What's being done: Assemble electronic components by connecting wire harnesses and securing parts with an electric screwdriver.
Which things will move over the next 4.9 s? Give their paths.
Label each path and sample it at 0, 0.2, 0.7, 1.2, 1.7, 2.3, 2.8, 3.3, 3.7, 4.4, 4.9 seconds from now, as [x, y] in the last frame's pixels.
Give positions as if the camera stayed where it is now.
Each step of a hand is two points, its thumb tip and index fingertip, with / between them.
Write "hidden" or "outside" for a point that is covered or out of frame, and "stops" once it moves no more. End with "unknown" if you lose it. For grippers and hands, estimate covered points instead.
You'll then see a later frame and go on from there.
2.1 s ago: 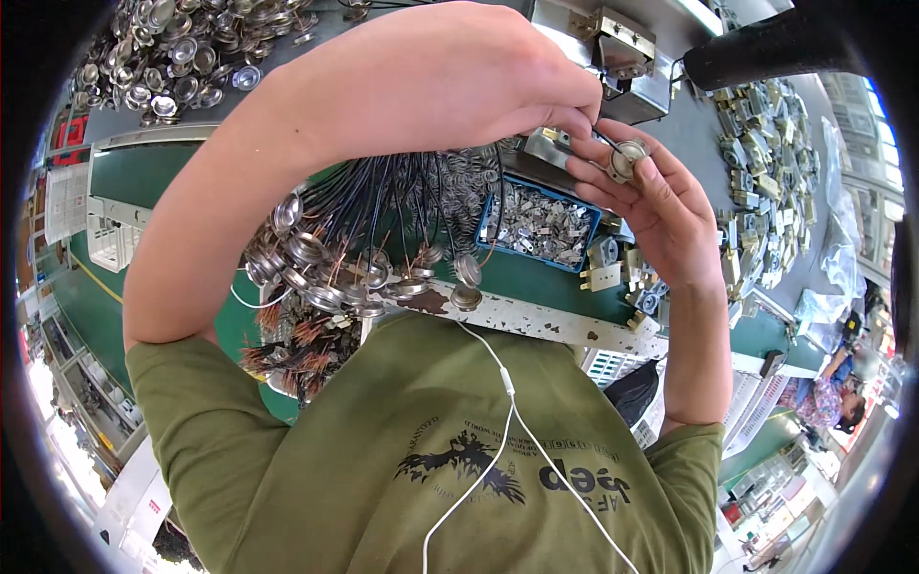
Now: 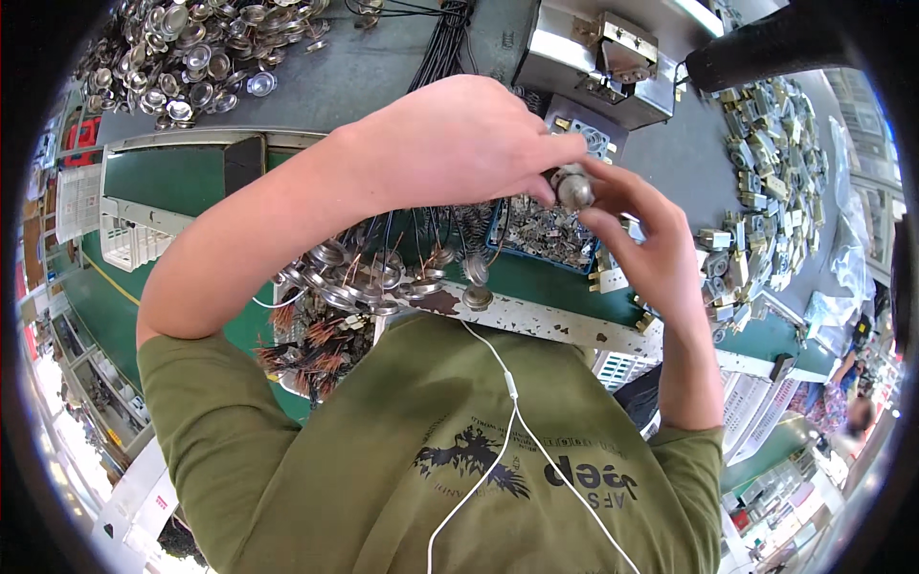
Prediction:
black electric screwdriver: [768, 44] [768, 44] [754, 53] [799, 103] [781, 74] [755, 45] [763, 140] [747, 136] [743, 127] [771, 166] [800, 103]
round metal capsule with black wire: [574, 189] [585, 171] [586, 141] stops
left hand: [537, 197]/[536, 167] [558, 181]/[604, 155] [565, 148]/[585, 125] [564, 148]/[580, 126] [570, 150]/[566, 129] [560, 155]/[581, 130] [568, 151]/[571, 126] [569, 151]/[570, 127] [564, 152]/[568, 130] [551, 228]/[542, 227] [551, 234]/[549, 227]
right hand: [589, 214]/[589, 163] [636, 183]/[659, 127] [849, 121]/[852, 93] unknown

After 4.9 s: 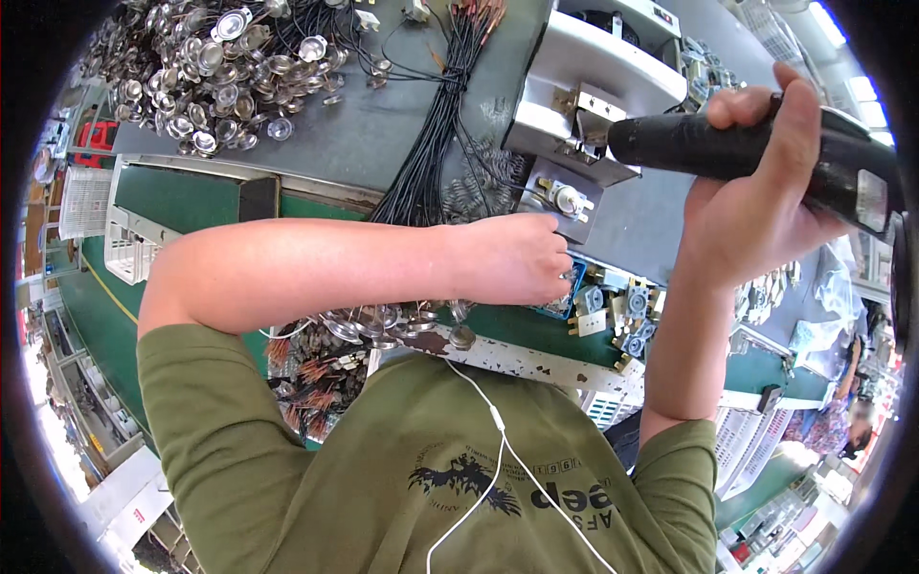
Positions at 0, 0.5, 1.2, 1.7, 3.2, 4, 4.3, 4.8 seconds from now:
black electric screwdriver: [744, 151] [741, 132] [729, 164] [721, 168] [727, 194] [752, 56] stops
square thermostat body with brass terminals: hidden hidden hidden hidden hidden hidden [716, 202] [684, 231]
left hand: [533, 283]/[531, 277] [542, 294]/[544, 283] [540, 203]/[531, 189] [527, 210]/[531, 203] [537, 217]/[540, 190] outside [478, 102]/[486, 82] [473, 95]/[494, 74]
right hand: [792, 75]/[786, 68] [743, 62]/[779, 61] [737, 97]/[745, 85] [669, 100]/[689, 88] [744, 125]/[734, 82] [721, 203]/[727, 178] [722, 211]/[727, 188] [690, 241]/[698, 200]

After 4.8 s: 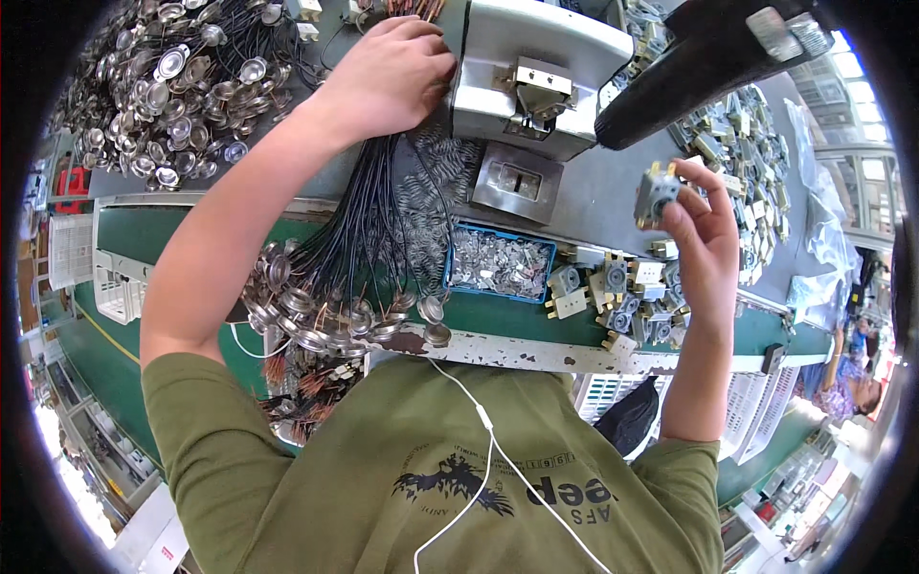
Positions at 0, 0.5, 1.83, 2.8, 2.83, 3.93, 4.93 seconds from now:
square thermostat body with brass terminals: [658, 197] [563, 185] [532, 180] stops
round metal capsule with black wire: [431, 309] [431, 309] [492, 289] [565, 260] [565, 259] [563, 196] [555, 197]
left hand: [423, 87]/[442, 62] [403, 95]/[416, 65] [385, 211]/[401, 204] [509, 174]/[517, 167] [506, 174]/[517, 169] [491, 189]/[491, 181] [505, 214]/[496, 187]
right hand: [665, 207]/[670, 163] [560, 215]/[563, 157] [479, 242]/[461, 227] [532, 259]/[541, 238] [532, 261]/[540, 238] [577, 204]/[574, 167] [552, 211]/[563, 165]

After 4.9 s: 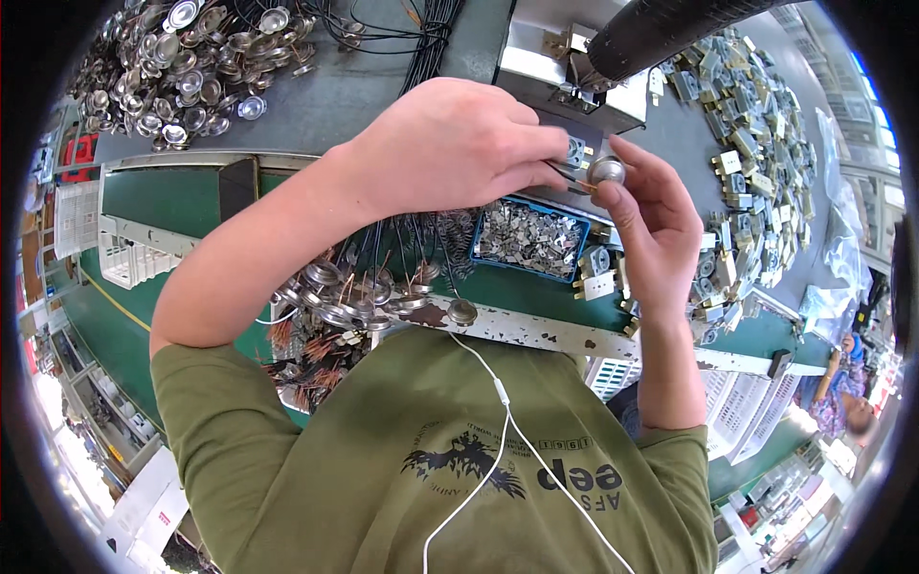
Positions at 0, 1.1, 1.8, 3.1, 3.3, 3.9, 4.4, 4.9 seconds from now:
black electric screwdriver: [663, 24] [663, 24] [761, 77] [756, 131] [743, 125] [735, 123] [712, 126] [728, 143]
round metal capsule with black wire: [606, 174] [560, 150] [562, 150] [568, 150] stops
left hand: [543, 187]/[536, 157] [540, 162]/[559, 137] [536, 156]/[565, 139] [547, 160]/[575, 139] [545, 163]/[565, 138] [549, 161]/[576, 136] [545, 160]/[562, 139] [549, 159]/[572, 150]

